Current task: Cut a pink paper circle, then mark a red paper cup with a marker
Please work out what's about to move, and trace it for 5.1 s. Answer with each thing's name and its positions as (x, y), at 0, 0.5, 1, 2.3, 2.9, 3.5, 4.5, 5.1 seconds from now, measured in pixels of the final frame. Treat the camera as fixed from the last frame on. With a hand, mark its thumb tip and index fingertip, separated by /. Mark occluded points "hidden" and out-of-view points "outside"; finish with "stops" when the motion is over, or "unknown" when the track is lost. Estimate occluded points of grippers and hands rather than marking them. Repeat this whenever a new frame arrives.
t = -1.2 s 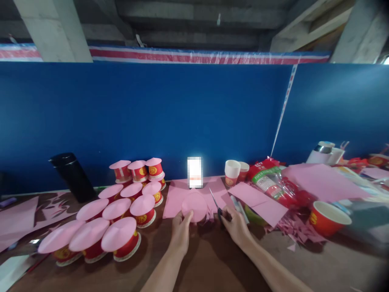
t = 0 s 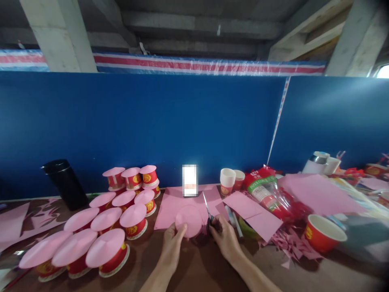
black-handled scissors: (210, 217) (208, 217) (211, 218) (208, 231) stops
right hand: (212, 226)/(214, 227) (210, 229)/(209, 220) (212, 228)/(211, 219) (205, 237)/(201, 228) stops

